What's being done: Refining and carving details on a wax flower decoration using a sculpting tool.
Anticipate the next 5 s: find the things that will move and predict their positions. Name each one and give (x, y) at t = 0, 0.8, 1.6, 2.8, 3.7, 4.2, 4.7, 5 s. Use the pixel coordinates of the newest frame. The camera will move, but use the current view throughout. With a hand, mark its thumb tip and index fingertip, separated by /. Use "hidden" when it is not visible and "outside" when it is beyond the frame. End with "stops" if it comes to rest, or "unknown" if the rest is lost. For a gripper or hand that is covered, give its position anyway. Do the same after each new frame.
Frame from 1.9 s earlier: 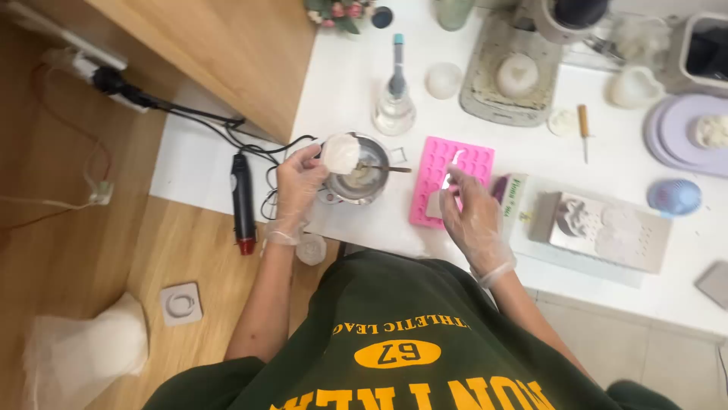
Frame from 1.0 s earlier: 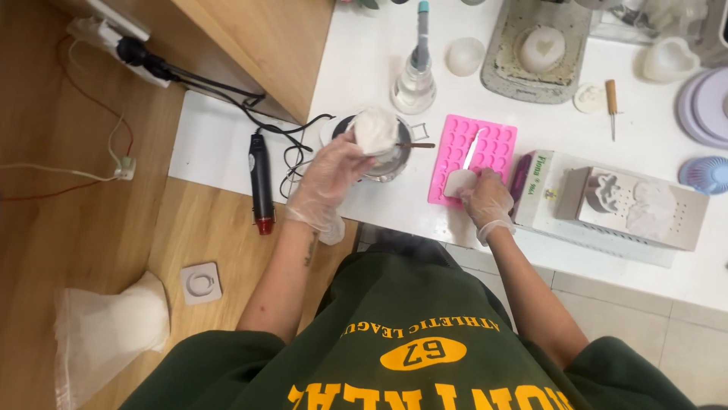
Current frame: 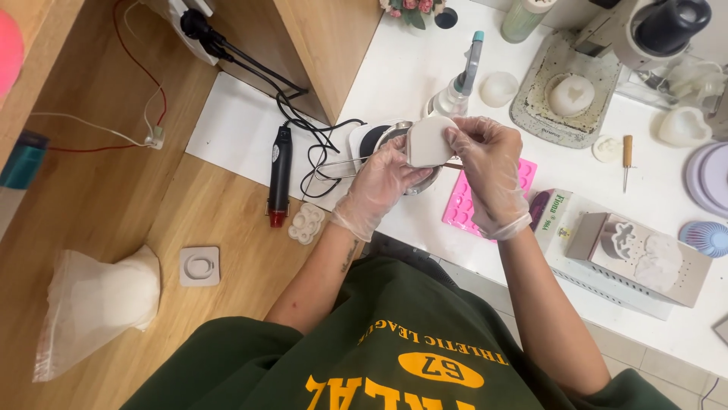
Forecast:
white wax flower disc: hidden hidden (426, 132) (443, 139) (449, 145) (446, 141) (445, 137) (446, 135)
flat translucent white base piece: (431, 141) (430, 145) (424, 151) (436, 157) (442, 161) (440, 160) stops
left hand: (403, 156)/(418, 135) (415, 148)/(421, 140) (425, 146)/(432, 137) (438, 158)/(440, 144) (445, 168)/(444, 152) (445, 165)/(443, 149) (439, 161)/(439, 140) (440, 158)/(439, 138)
right hand: (447, 129)/(446, 127) (444, 129)/(447, 119) (438, 139)/(436, 139) (437, 151)/(436, 130) (437, 157)/(439, 142) (451, 152)/(448, 136) stops

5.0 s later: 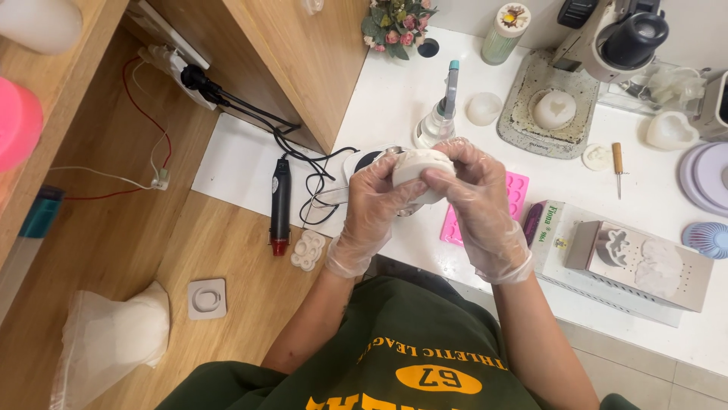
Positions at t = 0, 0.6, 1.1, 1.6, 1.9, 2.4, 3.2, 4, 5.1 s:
white wax flower disc: (427, 159) (421, 156) (412, 155) (410, 153) (432, 153) (451, 171) (572, 181) (360, 264) outside
flat translucent white base piece: (422, 179) (415, 176) (406, 175) (401, 174) (419, 174) (433, 186) (558, 200) (353, 282) outside
left hand: (423, 181)/(422, 162) (415, 178)/(419, 157) (404, 177)/(410, 157) (396, 171)/(404, 158) (411, 170)/(419, 157) (432, 184)/(435, 171) (563, 199)/(562, 181) (352, 283)/(344, 260) outside
right hand: (428, 172)/(430, 159) (426, 172)/(427, 161) (421, 174)/(423, 162) (412, 177)/(418, 172) (425, 185)/(433, 176) (444, 200)/(450, 189) (579, 198)/(565, 189) (407, 218)/(394, 218) (249, 261)/(253, 271)

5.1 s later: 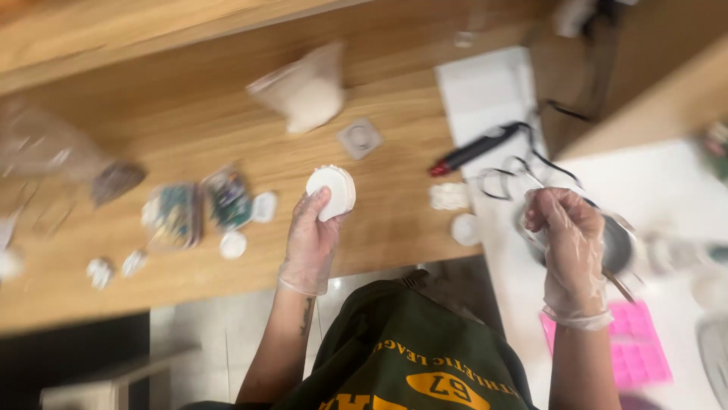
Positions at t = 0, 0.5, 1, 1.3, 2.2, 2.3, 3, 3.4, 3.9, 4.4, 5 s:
white wax flower disc: (338, 181) (623, 229) (719, 324) (691, 313) (643, 277) (636, 266) (629, 237) (634, 243) (639, 245) (636, 241) (625, 238)
flat translucent white base piece: (328, 194) (607, 219) (715, 313) (690, 306) (627, 269) (622, 257) (614, 228) (620, 232) (626, 233) (621, 229) (611, 226)
yellow-handled sculpting tool: hidden hidden outside outside outside outside (638, 291) (658, 287) (663, 282) (661, 276) (654, 272)
left hand: (321, 191)/(326, 173) (615, 217)/(624, 207) outside/(715, 291) (719, 318)/(687, 278) (637, 267)/(632, 253) (632, 253)/(628, 244) (627, 220)/(620, 222) (632, 223)/(624, 225) (639, 225)/(631, 228) (631, 223)/(624, 222) (621, 219)/(613, 217)
right hand: (545, 194)/(532, 202) outside outside outside outside outside (614, 318)/(604, 308) (624, 304)/(623, 297) (627, 298)/(622, 296) (626, 293)/(616, 286) (622, 291)/(608, 283)

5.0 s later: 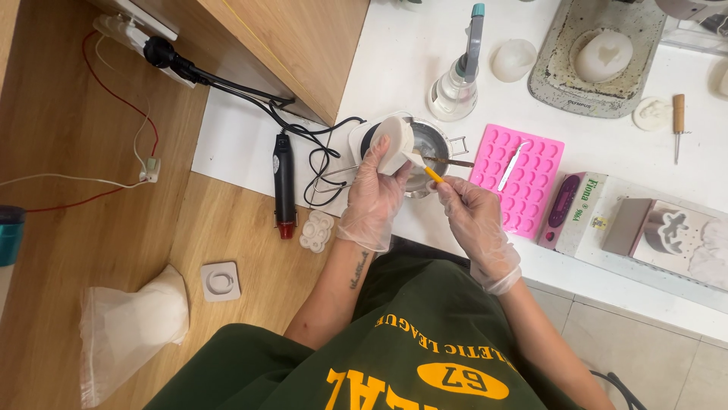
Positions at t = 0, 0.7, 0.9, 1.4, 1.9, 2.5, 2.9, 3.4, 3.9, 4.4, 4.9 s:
white wax flower disc: (405, 141) (401, 149) (400, 153) (401, 164) (398, 173) (399, 175) (403, 177) (400, 162) (403, 160) (363, 139) (334, 141)
flat translucent white base piece: (389, 146) (385, 153) (384, 156) (384, 168) (382, 181) (385, 184) (393, 187) (397, 169) (400, 167) (357, 148) (328, 151)
yellow-handled sculpting tool: (430, 172) (429, 171) (430, 170) (431, 176) (431, 184) (428, 182) (427, 179) (428, 182) (436, 180) (454, 189) (430, 172)
left hand: (384, 141)/(384, 134) (381, 148)/(386, 141) (377, 151)/(386, 146) (378, 163)/(392, 155) (378, 174)/(393, 166) (386, 182)/(401, 174) (393, 191)/(408, 181) (398, 182)/(396, 161) (401, 177)/(403, 150) (366, 154)/(362, 138) (333, 149)/(332, 136)
right hand: (442, 187)/(433, 186) (442, 184)/(431, 187) (440, 185)/(430, 188) (441, 188)/(432, 194) (442, 193)/(434, 199) (439, 193)/(431, 201) (437, 190)/(428, 198) (438, 196)/(433, 210) (444, 195)/(438, 209) (447, 194)/(446, 193) (423, 185)/(423, 199)

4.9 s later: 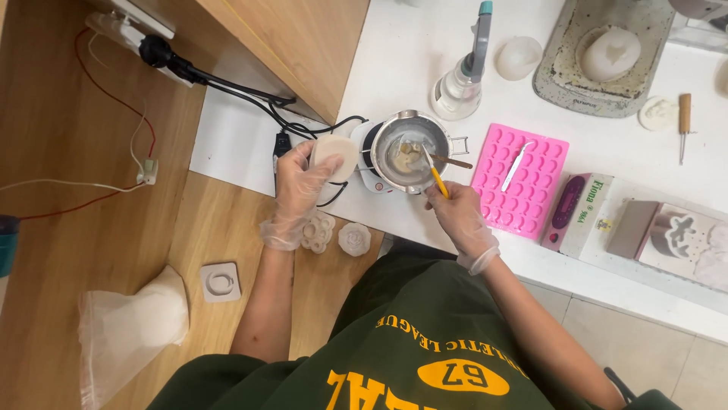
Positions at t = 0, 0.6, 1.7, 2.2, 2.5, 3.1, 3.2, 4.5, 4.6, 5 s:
white wax flower disc: (339, 149) (371, 145) (388, 155) (386, 161) (378, 149) (388, 157) (387, 159) (393, 177) (388, 170) (378, 155)
flat translucent white base piece: (333, 159) (362, 155) (392, 162) (388, 168) (367, 155) (373, 158) (372, 159) (379, 176) (375, 168) (364, 155)
yellow-handled sculpting tool: (437, 178) (475, 129) (426, 164) (422, 173) (426, 162) (417, 170) (418, 166) (426, 162) (431, 159) (414, 177)
left hand: (339, 157)/(337, 144) (366, 153)/(368, 137) (395, 168)/(386, 149) (392, 173)/(382, 154) (370, 154)/(373, 141) (365, 152)/(374, 142) (365, 153)/(376, 143) (374, 171)/(391, 162) (369, 163)/(385, 154) (358, 145)/(368, 135)
right hand: (429, 190)/(429, 204) (466, 143)/(460, 147) (434, 174)/(431, 180) (431, 180)/(425, 191) (434, 175)/(421, 189) (425, 179)/(416, 172) (426, 174)/(418, 174) (434, 174)/(425, 185) (439, 169)/(426, 185) (423, 184)/(417, 177)

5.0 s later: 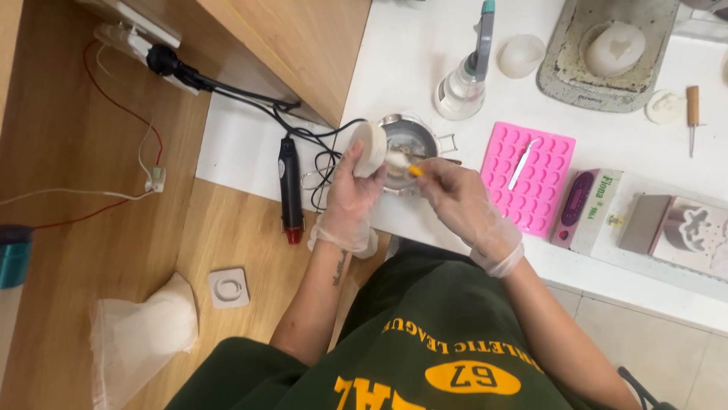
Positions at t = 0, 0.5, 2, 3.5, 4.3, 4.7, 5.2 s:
white wax flower disc: (378, 149) (390, 136) (387, 136) (387, 133) (377, 136) (383, 142) (374, 141)
flat translucent white base piece: (364, 149) (377, 136) (374, 137) (373, 135) (362, 141) (371, 146) (367, 149)
yellow-handled sculpting tool: (413, 170) (404, 173) (415, 162) (418, 156) (420, 159) (417, 161) (428, 153)
right hand: (422, 177)/(417, 170) (412, 184)/(408, 172) (421, 172)/(422, 162) (423, 165)/(423, 154) (423, 170)/(412, 178) (422, 170)/(413, 177) (432, 162)/(432, 160)

